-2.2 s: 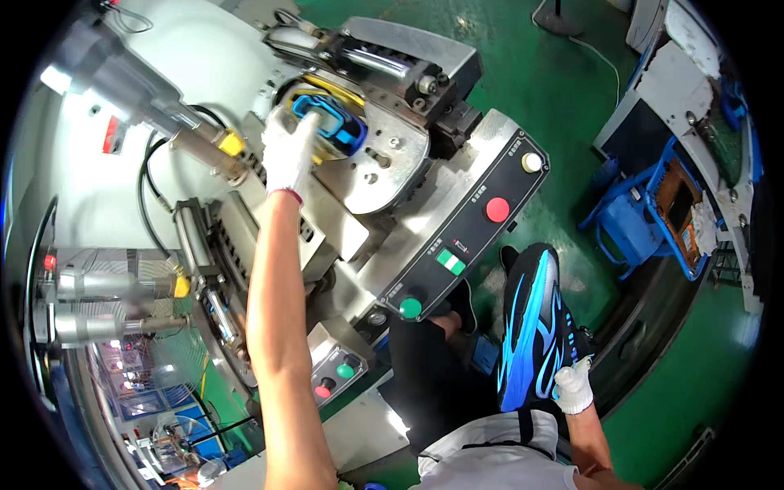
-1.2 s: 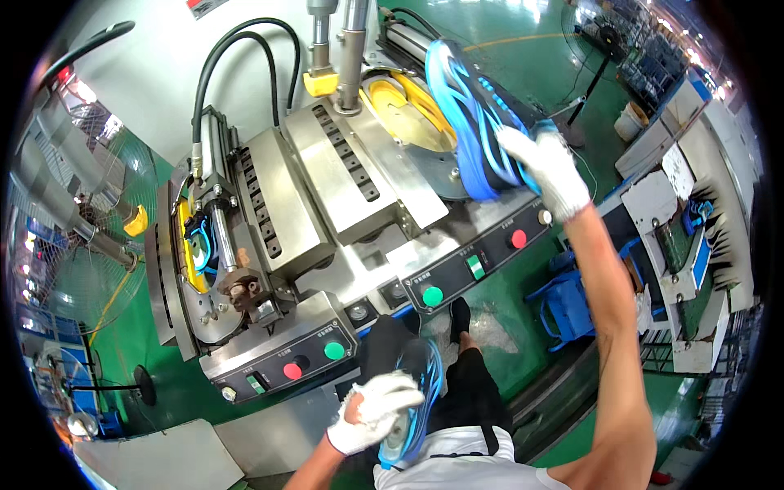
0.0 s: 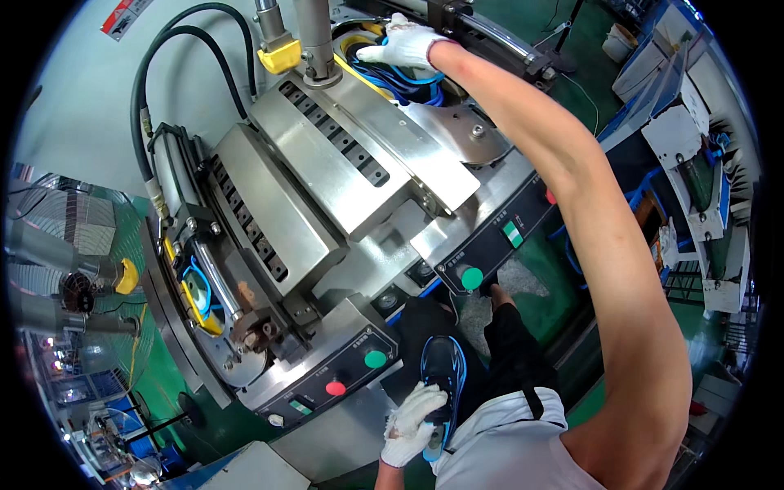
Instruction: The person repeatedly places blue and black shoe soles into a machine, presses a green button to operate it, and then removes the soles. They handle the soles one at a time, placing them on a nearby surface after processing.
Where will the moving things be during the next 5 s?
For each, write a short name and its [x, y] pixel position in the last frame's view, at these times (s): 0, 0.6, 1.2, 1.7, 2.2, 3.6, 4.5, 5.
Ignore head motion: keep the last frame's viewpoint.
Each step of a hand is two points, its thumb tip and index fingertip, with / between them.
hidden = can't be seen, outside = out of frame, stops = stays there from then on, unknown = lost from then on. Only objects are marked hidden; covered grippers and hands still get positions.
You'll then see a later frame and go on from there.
black and blue sneaker: [441, 387] [459, 394] [637, 316] [729, 249] hidden hidden hidden hidden
black and blue sneaker: [398, 77] [404, 31] stops
black and blue sneaker: hidden hidden hidden hidden outside [367, 489] [375, 455] [449, 394]
left hand: [435, 417]/[444, 399] [456, 397]/[459, 375] [661, 367]/[686, 333] [557, 388]/[566, 363] [437, 433]/[432, 428] outside/[357, 484] [188, 372]/[167, 357] [193, 256]/[168, 251]
right hand: [361, 58]/[391, 31] [464, 332]/[468, 269] [606, 361]/[631, 328] [725, 256]/[729, 262] [713, 230]/[715, 230] [398, 483]/[372, 468] [420, 458]/[403, 425] [496, 438]/[472, 366]

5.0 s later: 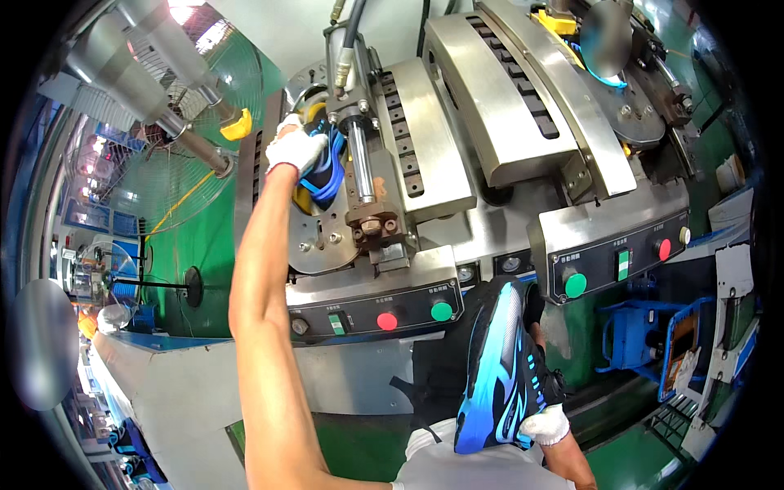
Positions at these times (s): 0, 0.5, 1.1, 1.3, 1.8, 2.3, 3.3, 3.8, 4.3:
black and blue sneaker: [505, 365] [442, 307] [329, 154] [341, 153] [310, 168] [291, 160] stops
black and blue sneaker: [321, 163] [244, 333] [307, 388] [307, 387] [309, 387] [307, 397] stops
left hand: [325, 137]/[298, 122] [245, 365]/[214, 348] [319, 403]/[298, 396] [319, 405]/[299, 396] [321, 401]/[300, 394] [219, 328]/[193, 316] unknown
right hand: [517, 427]/[522, 356] [485, 363]/[482, 327] [329, 134]/[337, 128] [336, 139]/[354, 124] [294, 144]/[325, 126] [147, 104]/[182, 48] [136, 99]/[166, 66] [125, 113]/[151, 87] [129, 162]/[162, 105]

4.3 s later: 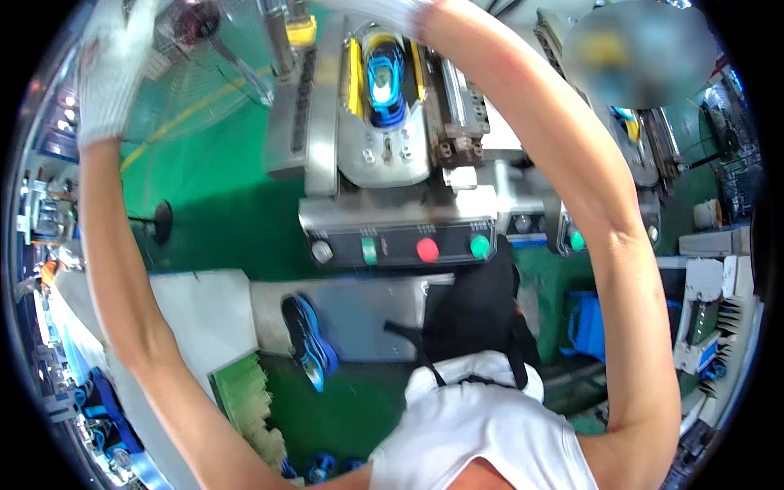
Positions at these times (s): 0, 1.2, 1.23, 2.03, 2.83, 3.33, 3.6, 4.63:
black and blue sneaker: [309, 339] [433, 348] [451, 349] [646, 365] [712, 319] hidden hidden hidden
left hand: [169, 40]/[158, 9] [416, 336]/[409, 333] [434, 337]/[427, 333] [590, 323]/[599, 312] [512, 330]/[517, 315] [483, 337]/[479, 324] [356, 390]/[349, 384] [348, 413]/[333, 416]
right hand: outside [470, 379]/[482, 329] [467, 381]/[478, 329] [630, 377]/[634, 368] [712, 307]/[706, 323] [603, 303]/[609, 292] [511, 299]/[508, 271] [455, 325]/[436, 302]

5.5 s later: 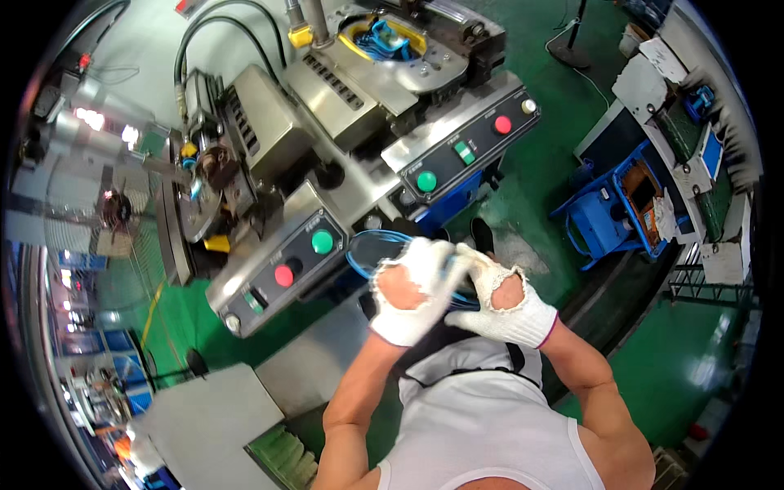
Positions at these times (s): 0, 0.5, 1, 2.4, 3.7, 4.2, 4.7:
black and blue sneaker: [383, 40] [383, 40] [385, 44] [405, 287] [680, 243] hidden hidden
black and blue sneaker: [398, 263] [530, 217] [531, 192] [393, 42] [371, 9] stops
left hand: [458, 261]/[448, 255] [407, 46]/[381, 28] [363, 16]/[359, 10] [401, 313]/[410, 294] [609, 309]/[647, 288] [481, 298]/[480, 276] [360, 414]/[355, 415]
right hand: [453, 316]/[457, 258] [533, 269]/[533, 251] [540, 247]/[546, 263] [371, 44]/[390, 29] [666, 274]/[681, 276] [718, 184]/[714, 199] [594, 224]/[600, 210]

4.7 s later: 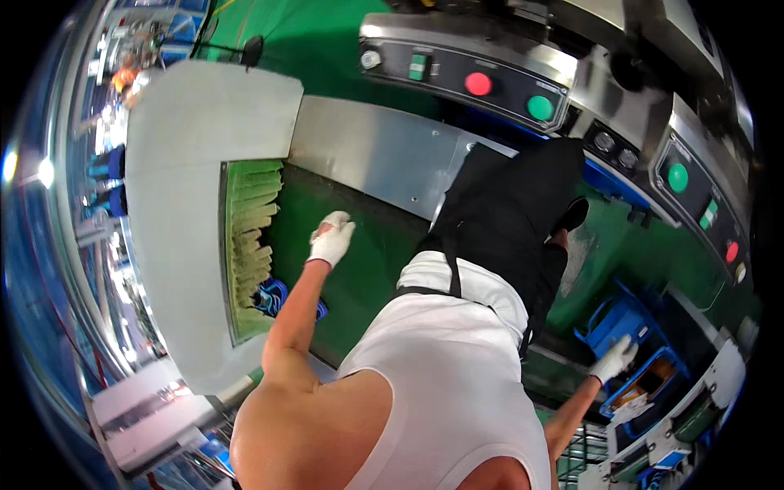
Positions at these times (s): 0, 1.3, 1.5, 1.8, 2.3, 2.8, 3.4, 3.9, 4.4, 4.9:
black and blue sneaker: outside outside outside outside outside [329, 6] [360, 154] [361, 152] [380, 167] [497, 206]
black and blue sneaker: [282, 300] [325, 236] [327, 168] [476, 153] [621, 200] [583, 53] outside outside stops
left hand: [351, 224]/[345, 219] [329, 228]/[323, 223] [369, 197]/[365, 188] [472, 6]/outside outside [307, 41]/[279, 11] [357, 179]/[342, 160] [366, 174]/[344, 153] [358, 132]/[361, 139] [514, 131]/[503, 153]
right hand: [624, 342]/[635, 343] [402, 233]/[410, 187] [366, 215]/[376, 174] [492, 215]/[504, 179] [587, 287]/[598, 218] [589, 144]/[589, 125] outside outside [484, 165]/[509, 102] [470, 260]/[528, 208]

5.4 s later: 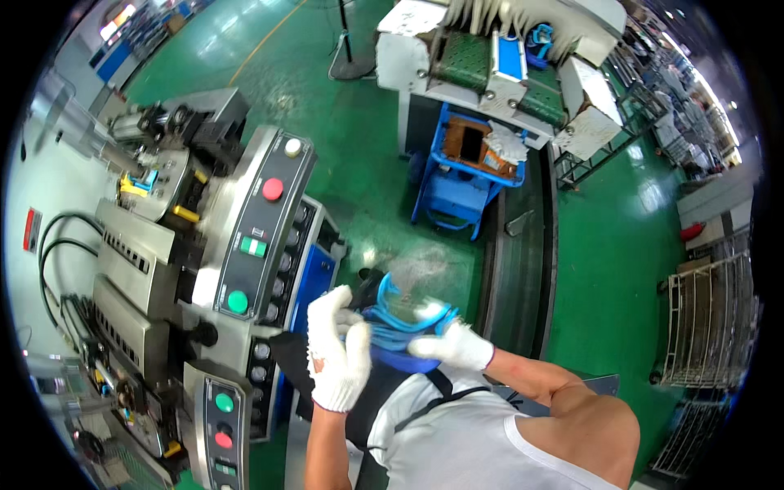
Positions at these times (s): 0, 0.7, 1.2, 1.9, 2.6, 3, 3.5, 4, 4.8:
black and blue sneaker: [143, 183] [143, 183] [143, 183] [143, 183] [143, 183] [143, 183] [143, 183] [172, 197] [294, 398]
black and blue sneaker: hidden hidden outside outside outside outside [319, 299] [362, 259] [141, 193]
left hand: [351, 329]/[347, 302] [372, 360]/[356, 349] [360, 467]/[356, 470] outside outside [309, 473]/[302, 473] [177, 250]/[149, 235] [150, 179]/[144, 175] [316, 412]/[315, 393]
right hand: [412, 352]/[401, 304] [489, 66]/[500, 68] [383, 218]/[381, 204] [332, 260]/[312, 246] [324, 388]/[297, 376] [323, 471]/[304, 461] [390, 301]/[374, 287] [412, 281]/[410, 276] [159, 169]/[182, 151]

